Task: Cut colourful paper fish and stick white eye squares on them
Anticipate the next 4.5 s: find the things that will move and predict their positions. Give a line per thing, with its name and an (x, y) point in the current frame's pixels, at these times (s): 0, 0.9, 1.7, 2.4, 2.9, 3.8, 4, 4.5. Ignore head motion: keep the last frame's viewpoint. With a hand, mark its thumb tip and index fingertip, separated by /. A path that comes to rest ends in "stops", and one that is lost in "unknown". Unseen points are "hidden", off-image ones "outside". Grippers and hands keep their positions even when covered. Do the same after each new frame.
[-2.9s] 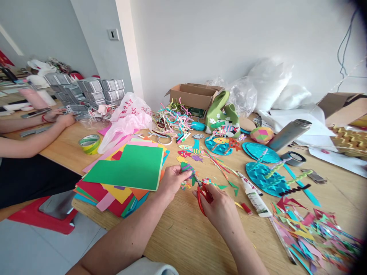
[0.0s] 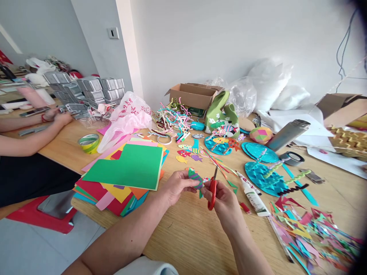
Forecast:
red-handled scissors: (213, 191) (202, 198) (202, 198) (202, 198) (202, 198) (203, 198) (203, 198) (213, 190)
green paper fish with purple stripes: (196, 180) (189, 174) (189, 175) (190, 176) (190, 177) (191, 178) (191, 178) (197, 184)
left hand: (202, 183)/(200, 181) (194, 171)/(194, 173) (195, 172)/(194, 174) (195, 173)/(195, 174) (194, 174)/(195, 175) (195, 174)/(195, 175) (195, 174)/(196, 175) (202, 182)/(201, 182)
right hand: (200, 188)/(204, 186) (194, 193)/(206, 202) (195, 193)/(206, 202) (194, 193)/(205, 202) (194, 192)/(205, 202) (195, 192)/(207, 203) (195, 192)/(207, 204) (199, 189)/(204, 185)

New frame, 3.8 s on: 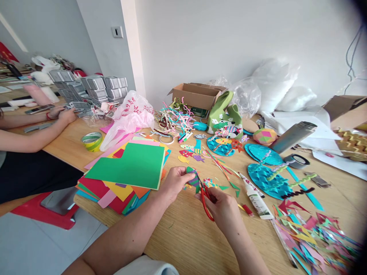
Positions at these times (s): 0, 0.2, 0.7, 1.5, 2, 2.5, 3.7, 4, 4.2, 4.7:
red-handled scissors: (205, 199) (205, 199) (215, 191) (207, 197) (205, 198) (205, 199) (206, 199) (206, 198) (206, 199) (220, 192)
green paper fish with purple stripes: (193, 178) (193, 178) (199, 184) (193, 178) (194, 179) (194, 181) (194, 183) (194, 182) stops
left hand: (198, 175)/(198, 176) (198, 174)/(198, 176) (205, 183)/(204, 183) (197, 172)/(195, 174) (196, 174)/(195, 176) (198, 176)/(198, 178) (198, 177)/(197, 179) (198, 177)/(197, 180) (198, 177)/(198, 179) (199, 174)/(196, 176)
right hand: (198, 193)/(209, 204) (197, 192)/(210, 205) (202, 190)/(207, 186) (199, 192)/(209, 201) (198, 192)/(208, 202) (198, 192)/(206, 201) (199, 191)/(206, 201) (200, 191)/(208, 202) (200, 191)/(208, 202) (207, 186)/(210, 185)

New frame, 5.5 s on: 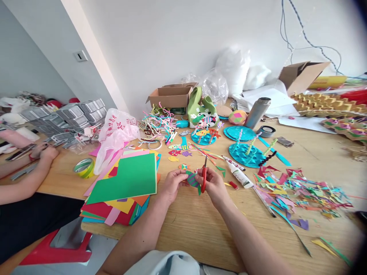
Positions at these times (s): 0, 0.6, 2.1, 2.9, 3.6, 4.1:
red-handled scissors: (204, 176) (204, 176) (206, 174) (206, 174) (216, 169) (231, 168)
green paper fish with purple stripes: (193, 180) (196, 184) (196, 181) (191, 175) (185, 169) (179, 161)
left hand: (189, 175)/(189, 177) (192, 179)/(192, 181) (194, 182)/(190, 185) (189, 176)/(189, 180) (180, 169)/(179, 172) (174, 165)/(174, 167)
right hand: (192, 177)/(199, 174) (192, 176)/(199, 174) (195, 172)/(199, 174) (195, 174)/(200, 174) (205, 166)/(209, 168) (221, 162)/(225, 165)

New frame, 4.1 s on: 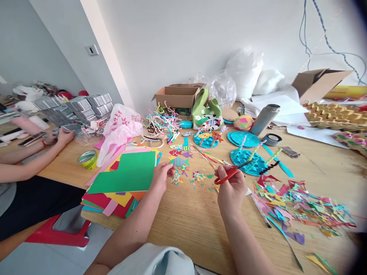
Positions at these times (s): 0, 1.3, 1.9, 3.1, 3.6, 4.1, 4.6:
red-handled scissors: (229, 174) (232, 174) (201, 176) (246, 230) (252, 241) (264, 260) (249, 238)
green paper fish with purple stripes: (179, 162) (194, 162) stops
thin pale stick: hidden hidden hidden (227, 206) (230, 211) (231, 217) (194, 197)
left hand: (173, 165)/(173, 167) (185, 163)/(184, 158) (190, 176)/(190, 171) (200, 197)/(203, 203) (214, 216)/(217, 219) (245, 236)/(243, 233) (200, 193)/(206, 197)
right hand: (220, 167)/(224, 170) (222, 167)/(224, 170) (200, 175)/(202, 174) (243, 228)/(246, 225) (254, 242)/(252, 243) (261, 258)/(261, 263) (251, 237)/(251, 238)

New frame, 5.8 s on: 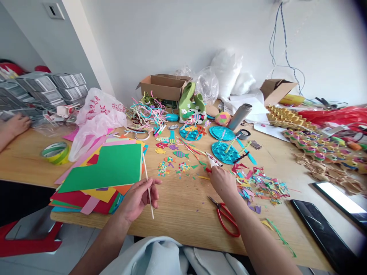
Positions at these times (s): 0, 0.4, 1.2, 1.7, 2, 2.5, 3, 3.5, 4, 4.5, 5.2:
long blue paper strip: (250, 208) (250, 208) (250, 208) (250, 208) (250, 208) (250, 208) (250, 208) (247, 206) (245, 204) (242, 203) (229, 205)
left hand: (154, 180)/(161, 183) (153, 182)/(160, 185) (152, 184)/(159, 188) (153, 184)/(160, 188) (155, 185)/(162, 189) (152, 186)/(159, 188) stops
right hand: (212, 171)/(213, 174) (209, 175)/(208, 177) (208, 173)/(205, 174) (205, 171)/(202, 173) (202, 155)/(198, 155) (204, 155)/(198, 155) (250, 176)/(245, 176) (234, 193)/(236, 199) (229, 183)/(230, 188) (235, 183)/(236, 187) (229, 219)/(232, 221)

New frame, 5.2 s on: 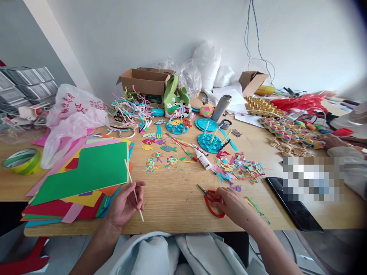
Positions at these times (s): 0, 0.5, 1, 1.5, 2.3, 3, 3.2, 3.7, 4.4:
red-handled scissors: (212, 201) (172, 207) (164, 204) stops
long blue paper strip: (214, 190) (204, 193) (187, 195) stops
right hand: (216, 203)/(219, 204) (175, 207)/(178, 209) (178, 182)/(168, 171) (180, 173)/(174, 171) (175, 167)/(168, 167) (170, 168)/(163, 168) (169, 172)/(164, 172) (192, 184)/(187, 187) (176, 177)/(178, 172)

